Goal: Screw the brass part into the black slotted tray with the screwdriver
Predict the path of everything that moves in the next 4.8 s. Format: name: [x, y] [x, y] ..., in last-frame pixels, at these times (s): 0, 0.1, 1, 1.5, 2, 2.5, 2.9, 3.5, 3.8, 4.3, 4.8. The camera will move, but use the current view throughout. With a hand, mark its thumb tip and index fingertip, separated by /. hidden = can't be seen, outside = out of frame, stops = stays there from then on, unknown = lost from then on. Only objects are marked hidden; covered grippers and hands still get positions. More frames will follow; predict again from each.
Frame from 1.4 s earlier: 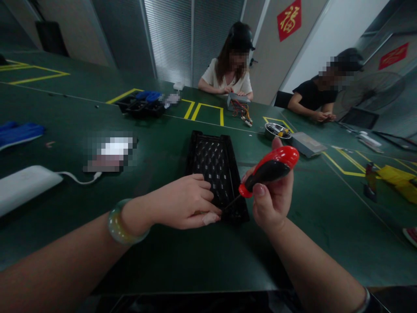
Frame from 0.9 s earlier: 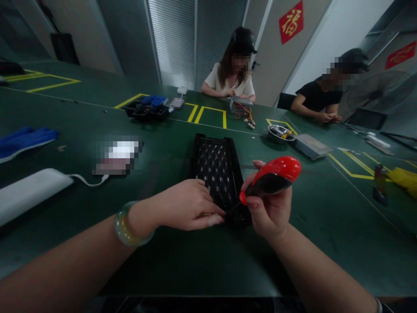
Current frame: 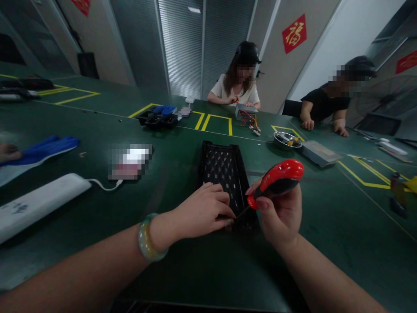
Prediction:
red and black screwdriver: [270, 187] [273, 188] [272, 187] [270, 186] [270, 182] [271, 183] [293, 186] [261, 169] [243, 181] [235, 183] [235, 184]
left hand: [232, 223]/[234, 220] [232, 223]/[234, 220] [232, 222]/[233, 219] [231, 222]/[233, 219] [232, 223]/[232, 219] [232, 223]/[234, 219] [232, 224]/[234, 220] [218, 178]/[223, 175] [210, 175]/[214, 169] [208, 176]/[212, 168] [207, 175]/[211, 168]
right hand: [257, 199]/[269, 182] [266, 200]/[267, 183] [271, 192]/[267, 176] [256, 196]/[267, 181] [252, 195]/[266, 174] [259, 193]/[274, 165] [287, 191]/[303, 166] [257, 174]/[266, 165] [244, 185]/[234, 176] [243, 187]/[226, 184] [245, 188]/[224, 187]

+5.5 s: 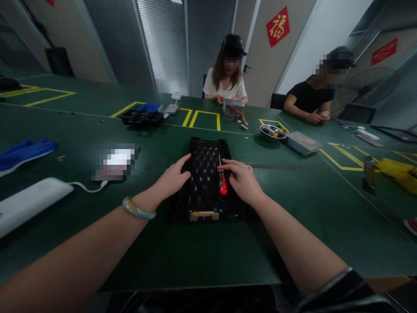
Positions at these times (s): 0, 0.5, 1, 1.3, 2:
left hand: [190, 172]/[190, 154] [188, 172]/[190, 154] [188, 172]/[190, 154] [188, 172]/[190, 155] [187, 158]/[187, 152]
right hand: [233, 175]/[219, 169] [231, 172]/[228, 168] [231, 172]/[228, 167] [230, 173]/[228, 168] [230, 179]/[235, 175]

